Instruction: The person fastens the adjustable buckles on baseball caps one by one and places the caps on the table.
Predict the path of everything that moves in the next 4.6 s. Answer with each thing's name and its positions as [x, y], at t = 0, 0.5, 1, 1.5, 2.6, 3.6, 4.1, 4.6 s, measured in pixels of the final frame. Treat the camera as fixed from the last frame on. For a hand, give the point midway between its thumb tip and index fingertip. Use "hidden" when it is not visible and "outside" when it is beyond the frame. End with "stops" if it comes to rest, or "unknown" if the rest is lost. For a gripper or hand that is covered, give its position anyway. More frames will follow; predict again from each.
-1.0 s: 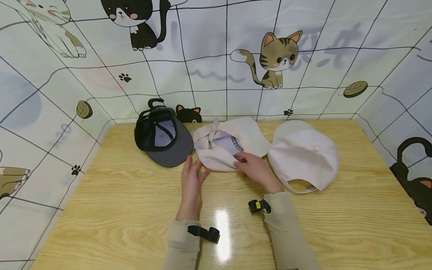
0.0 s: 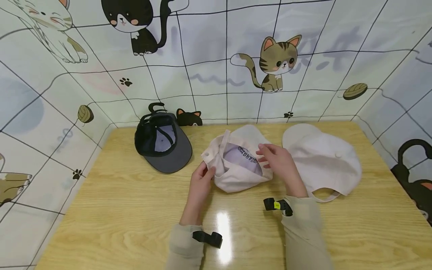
pale pink baseball cap with black lettering: [238, 159] [252, 159] [254, 164] [236, 159] [245, 153] [224, 154] [233, 152] [225, 149]
left hand: [219, 164] [244, 170] [251, 185] [255, 181] [218, 160] [184, 161] [222, 160] [235, 165]
right hand: [261, 146] [251, 143] [235, 166] [239, 144] [265, 132] [252, 143] [256, 142] [247, 142]

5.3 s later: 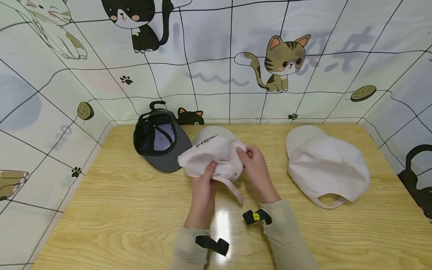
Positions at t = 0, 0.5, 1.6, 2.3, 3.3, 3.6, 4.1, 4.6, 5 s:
pale pink baseball cap with black lettering: [213, 153] [209, 155] [207, 154] [208, 155] [209, 146] [209, 145] [205, 148] stops
left hand: [212, 160] [206, 158] [202, 154] [211, 157] [218, 162] [215, 165] [199, 156] stops
right hand: [243, 151] [229, 160] [217, 177] [218, 175] [233, 156] [236, 156] [227, 166] [225, 172] [225, 171]

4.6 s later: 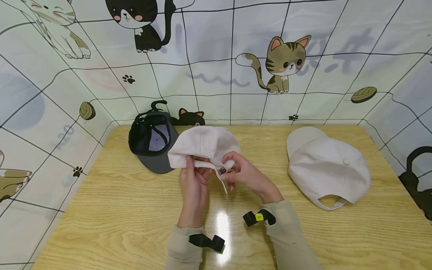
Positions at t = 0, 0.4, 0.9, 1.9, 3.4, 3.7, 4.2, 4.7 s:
left hand: [197, 157] [198, 157] [207, 156] [229, 168] [211, 160] stops
right hand: [225, 171] [225, 171] [228, 163] [233, 155] [221, 164] [223, 163] [226, 160] [226, 161]

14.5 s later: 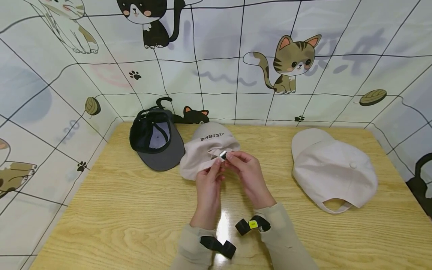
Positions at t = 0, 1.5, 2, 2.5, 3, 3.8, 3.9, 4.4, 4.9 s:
right hand: [230, 156] [229, 160] [228, 161] [232, 157] [228, 161] [230, 164] [229, 165] [224, 167] [224, 169]

